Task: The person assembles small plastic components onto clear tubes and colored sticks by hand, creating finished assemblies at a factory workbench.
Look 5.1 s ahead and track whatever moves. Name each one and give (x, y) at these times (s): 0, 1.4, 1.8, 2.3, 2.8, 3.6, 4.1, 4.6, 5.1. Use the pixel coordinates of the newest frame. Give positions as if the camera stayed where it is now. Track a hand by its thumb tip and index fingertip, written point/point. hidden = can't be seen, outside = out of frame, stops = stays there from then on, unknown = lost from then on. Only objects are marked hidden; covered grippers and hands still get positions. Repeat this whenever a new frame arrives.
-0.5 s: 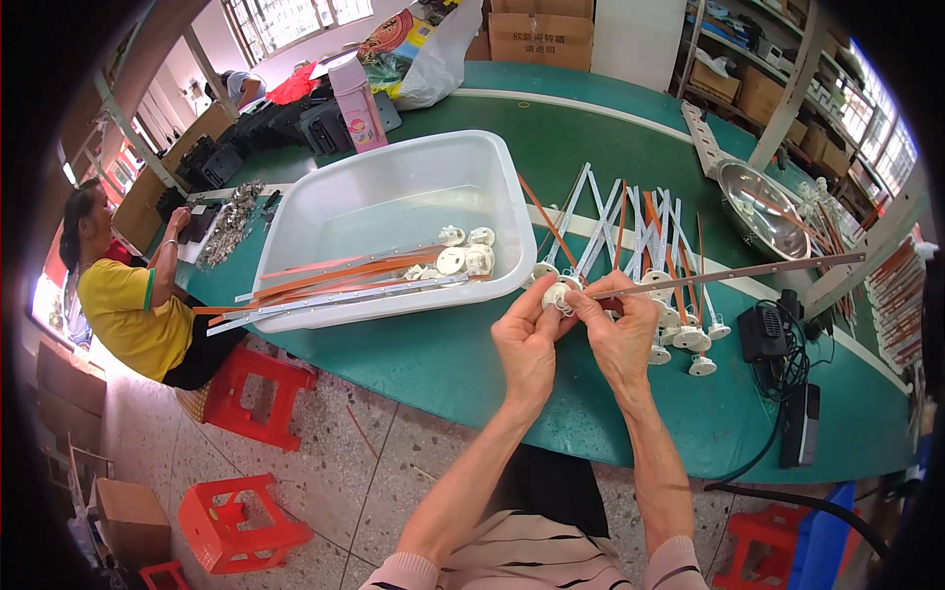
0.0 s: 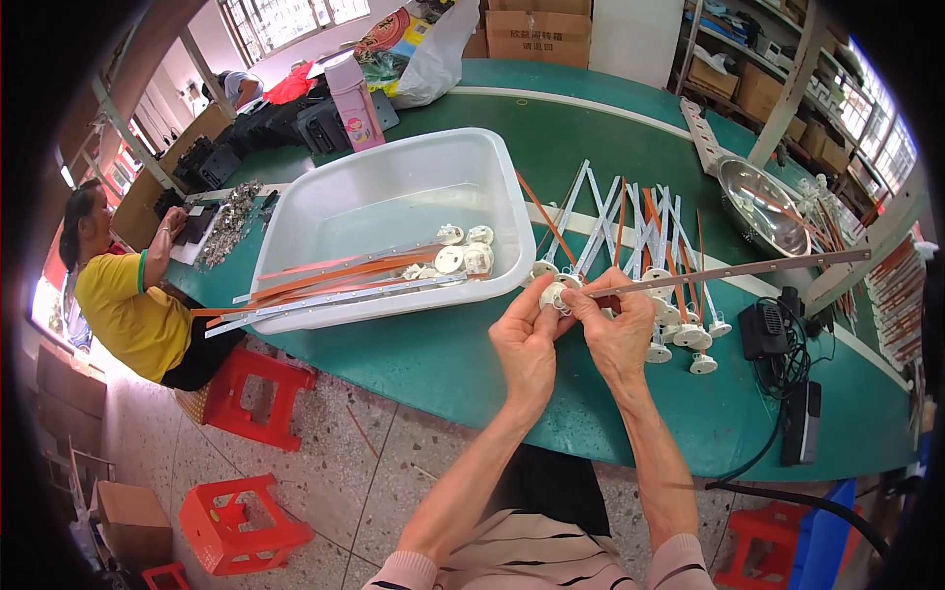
white round plastic cap: (555, 296) (548, 302) (547, 302) (554, 301) (552, 298) (559, 298) (545, 312) (542, 319) (545, 311)
long copper-coloured strip: (727, 271) (716, 290) (718, 270) (715, 240) (707, 258) (720, 253) (696, 229) (523, 167) (706, 254)
left hand: (557, 303)/(551, 274) (548, 308)/(541, 279) (550, 306)/(542, 279) (551, 301)/(543, 275) (551, 301)/(543, 277) (557, 301)/(558, 280) (544, 314)/(545, 291) stops
right hand: (567, 292)/(579, 296) (561, 301)/(579, 311) (559, 299)/(578, 310) (565, 295)/(580, 303) (579, 294)/(578, 284) (581, 294)/(581, 287) (565, 302)/(564, 299) (551, 304)/(562, 308) (563, 304)/(564, 298)

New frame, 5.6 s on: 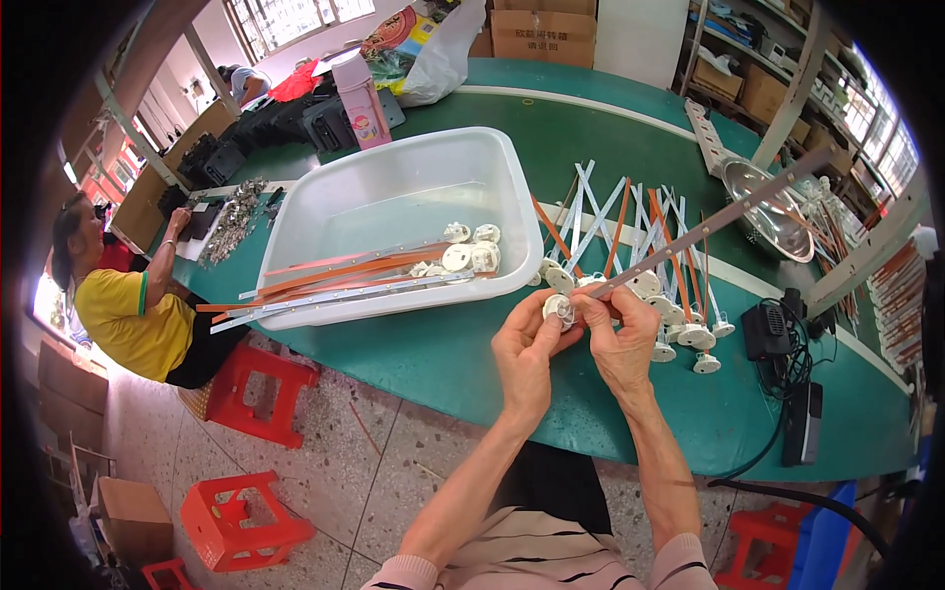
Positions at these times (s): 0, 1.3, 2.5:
long copper-coloured strip: (709, 226) (722, 258) (710, 242)

